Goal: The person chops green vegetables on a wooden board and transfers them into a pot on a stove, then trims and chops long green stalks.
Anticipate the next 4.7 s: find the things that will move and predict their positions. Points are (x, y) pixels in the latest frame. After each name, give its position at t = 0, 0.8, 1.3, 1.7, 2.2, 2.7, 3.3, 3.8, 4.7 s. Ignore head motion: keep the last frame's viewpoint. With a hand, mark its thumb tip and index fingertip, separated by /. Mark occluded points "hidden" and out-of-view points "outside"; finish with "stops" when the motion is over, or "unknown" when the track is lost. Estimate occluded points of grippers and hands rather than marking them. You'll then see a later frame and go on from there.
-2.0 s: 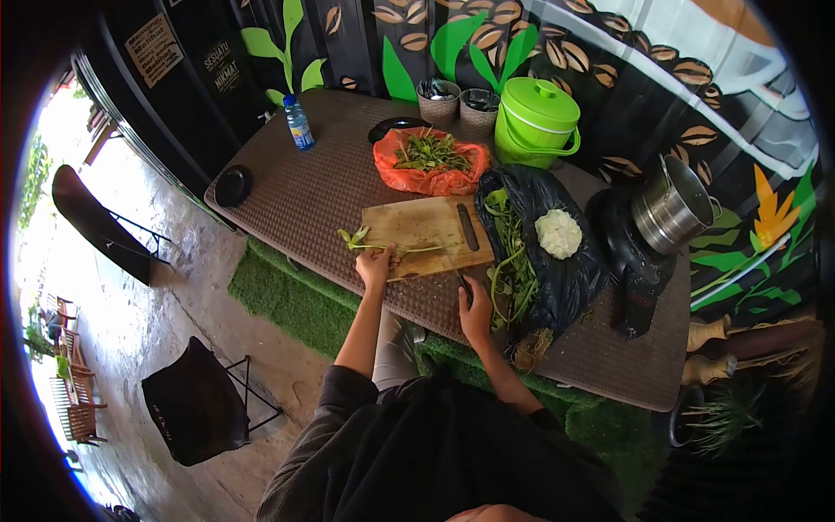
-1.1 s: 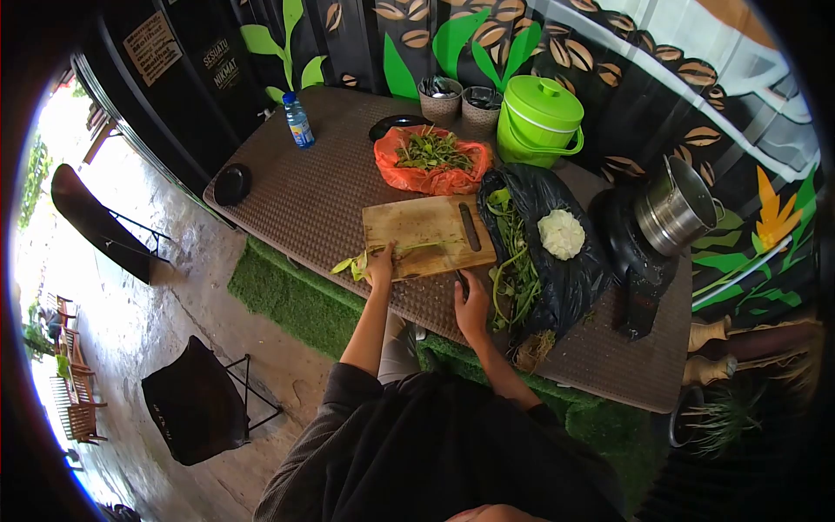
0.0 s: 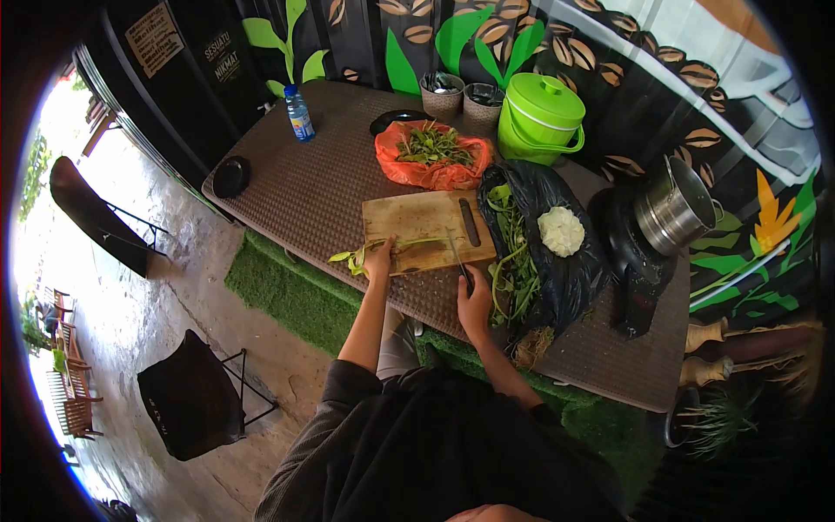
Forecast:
black-handled kitchen knife: (459, 260) (453, 242) (455, 206) (442, 160) (436, 171) (420, 234) (410, 238) (409, 228) (448, 136)
long green leafy stalk: (389, 248) (388, 248) (390, 247) (387, 243) (379, 222) (397, 223) (412, 236) (418, 231) (422, 212)
left hand: (395, 233)/(390, 238) (393, 234)/(387, 237) (393, 234)/(389, 240) (394, 232)/(389, 239) (392, 216)/(394, 217) (413, 225)/(412, 225) (414, 244)/(412, 239) (416, 234)/(413, 232) (418, 204)/(416, 192)
right hand: (462, 273)/(467, 265) (461, 251)/(465, 244) (461, 222)/(467, 212) (449, 176)/(457, 180) (451, 183)/(443, 187) (434, 240)/(429, 231) (424, 246)/(423, 228) (426, 234)/(427, 220) (454, 142)/(457, 145)

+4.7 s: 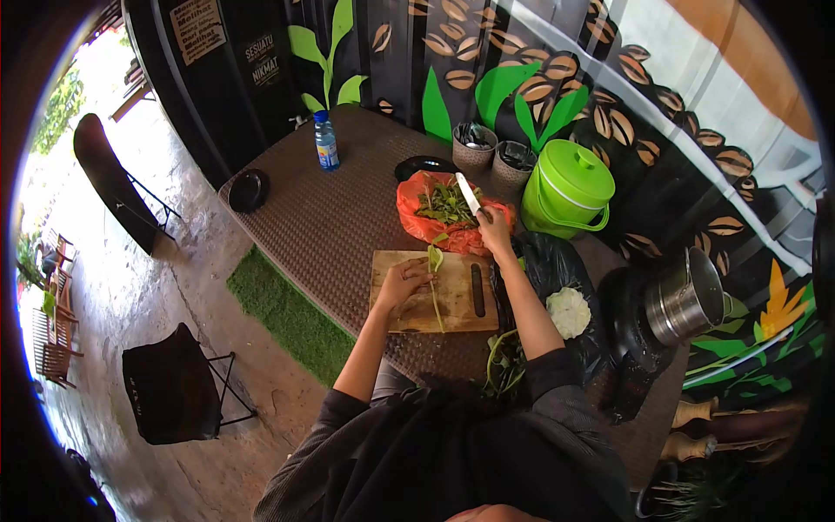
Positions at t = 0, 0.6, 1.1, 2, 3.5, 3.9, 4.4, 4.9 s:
black-handled kitchen knife: (472, 200) (456, 262) (451, 286) (441, 273) (478, 257) (443, 275) (453, 262) (477, 198)
long green leafy stalk: (432, 279) (433, 284) (430, 297) (433, 300) (426, 273) (433, 275) (438, 273) (427, 269)
left hand: (430, 272)/(429, 257) (424, 296)/(427, 278) (412, 319)/(420, 300) (429, 300)/(435, 292) (420, 259)/(426, 254) (431, 262)/(437, 260) (434, 263)/(440, 260) (422, 251)/(430, 246)
right hand: (477, 207)/(479, 210) (462, 273)/(461, 255) (459, 296)/(457, 278) (453, 293)/(451, 277) (481, 275)/(472, 278) (450, 275)/(448, 253) (458, 273)/(455, 254) (481, 214)/(474, 213)

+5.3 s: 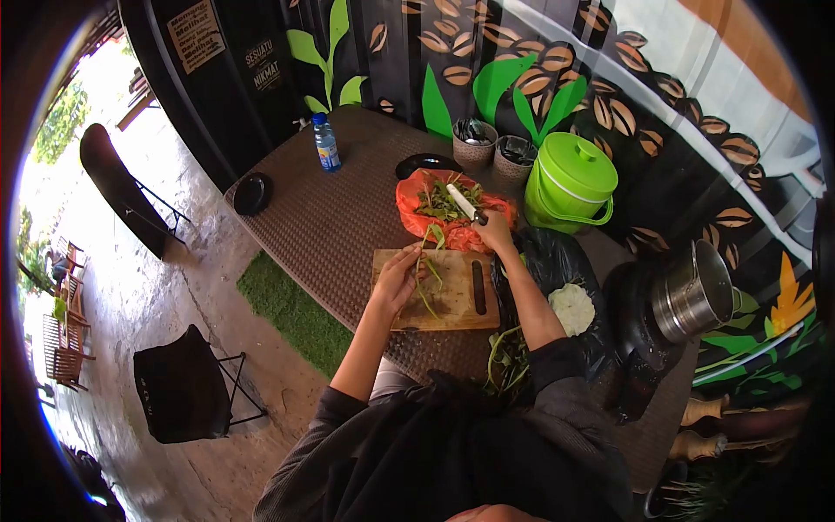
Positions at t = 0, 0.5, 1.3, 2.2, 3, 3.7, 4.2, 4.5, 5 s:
black-handled kitchen knife: (467, 206) (461, 238) (452, 254) (416, 267) (455, 297) (433, 310) (427, 313) stops
long green leafy stalk: (421, 264) (424, 262) (437, 268) (405, 280) (407, 300) (406, 303) (405, 307) (403, 308) (412, 311)
left hand: (416, 244)/(425, 241) (419, 241)/(425, 242) (439, 255)/(442, 253) (407, 279)/(406, 280) (387, 285)/(396, 273) (400, 298)/(409, 296) (401, 301)/(409, 300) (401, 303)/(408, 304) (408, 305)/(417, 307)
right hand: (468, 216)/(477, 221) (469, 255)/(464, 246) (458, 264)/(456, 245) (422, 274)/(424, 273) (446, 311)/(452, 325) (443, 331)/(433, 314) (437, 334)/(430, 317) (434, 337)/(428, 320) (432, 340)/(427, 321)

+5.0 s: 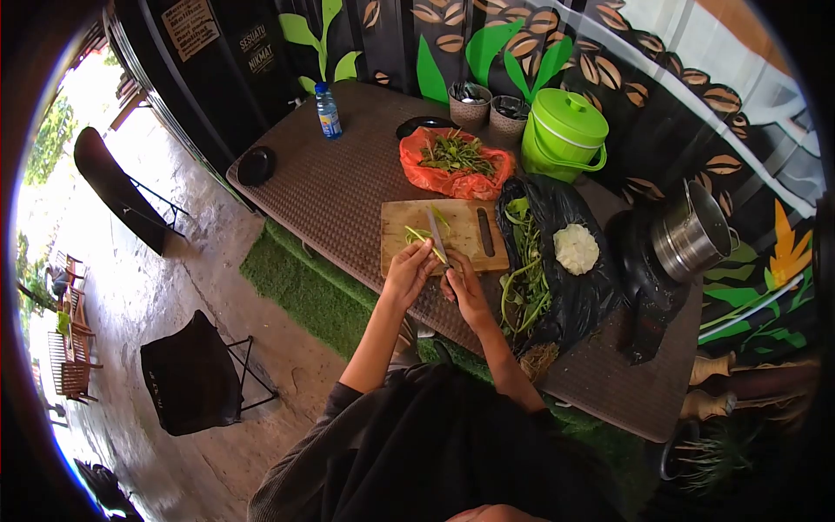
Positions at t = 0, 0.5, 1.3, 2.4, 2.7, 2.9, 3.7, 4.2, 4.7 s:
black-handled kitchen knife: (437, 241) (438, 242) (442, 243) (443, 243) (440, 236) (436, 231) (433, 223) (436, 221) (442, 213)
long green leafy stalk: (427, 243) (433, 247) (437, 249) (438, 250) (438, 249) (436, 246) (434, 241) (436, 237) (442, 227)
left hand: (423, 237)/(431, 240) (430, 243)/(440, 244) (432, 243)/(440, 245) (434, 245)/(440, 248) (427, 233)/(434, 235) (420, 227)/(429, 227) (422, 227)/(428, 228) (424, 221)/(428, 218) (428, 216)/(435, 218)
right hand: (449, 266)/(442, 250) (451, 267)/(445, 251) (451, 269)/(448, 252) (453, 268)/(447, 252) (450, 261)/(444, 248) (446, 256)/(441, 241) (441, 246)/(435, 234) (444, 242)/(439, 227) (453, 233)/(448, 221)

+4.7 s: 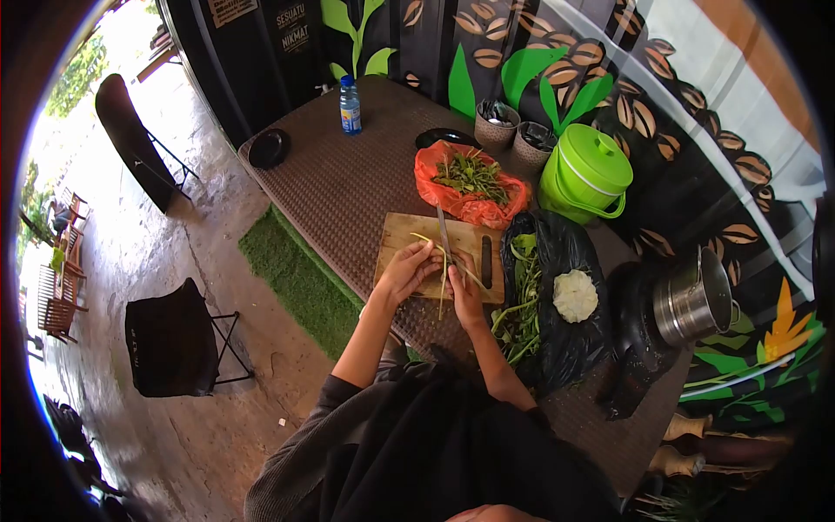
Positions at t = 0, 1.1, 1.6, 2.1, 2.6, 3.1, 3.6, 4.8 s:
black-handled kitchen knife: (445, 240) (444, 240) (448, 239) (449, 238) (448, 233) (441, 229) (442, 231) (472, 269)
long green leafy stalk: (442, 254) (443, 253) (444, 254) (447, 256) (444, 258) (431, 265) (417, 259) (423, 260)
left hand: (430, 241)/(436, 244) (434, 238)/(439, 240) (433, 235)/(436, 235) (436, 234)/(441, 233) (440, 239)/(440, 240) (437, 243)/(440, 238) (418, 225)/(420, 218) (375, 212)/(378, 207)
right hand: (452, 263)/(449, 249) (451, 261)/(449, 248) (455, 259)/(451, 247) (457, 259)/(454, 247) (453, 255)/(452, 244) (447, 248)/(446, 242) (448, 246)/(443, 261) (481, 277)/(475, 282)

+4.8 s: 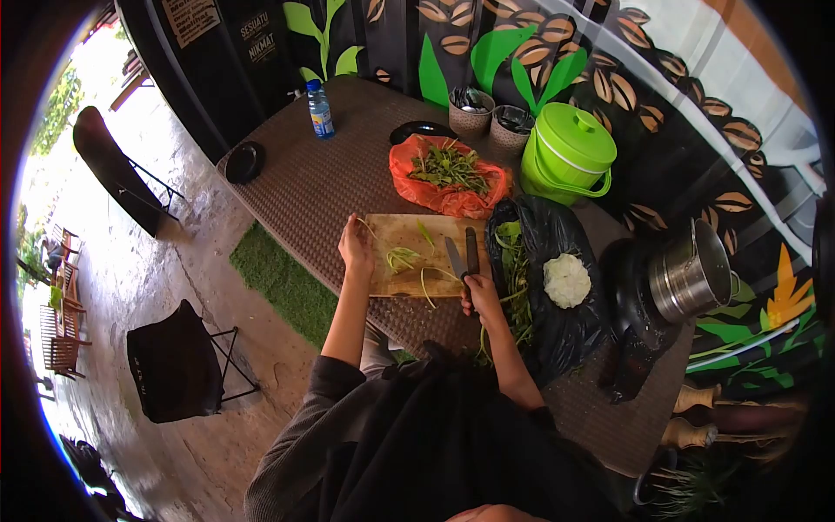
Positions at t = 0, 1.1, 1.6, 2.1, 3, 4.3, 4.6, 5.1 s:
black-handled kitchen knife: (457, 264) (463, 242) (478, 230) (478, 238) (480, 232) (453, 290) (444, 286) (440, 284)
left hand: (352, 216)/(354, 211) (413, 231)/(412, 217) (401, 241)/(400, 224) (402, 262)/(407, 253) (407, 251)/(406, 241) (418, 266)/(421, 260) (378, 254)/(383, 239) (367, 234)/(373, 226)
right hand: (467, 272)/(461, 276) (476, 250)/(468, 256) (486, 240)/(479, 242) (487, 248)/(479, 250) (488, 241)/(480, 245) (459, 307)/(455, 306) (450, 305)/(446, 304) (447, 303)/(443, 303)

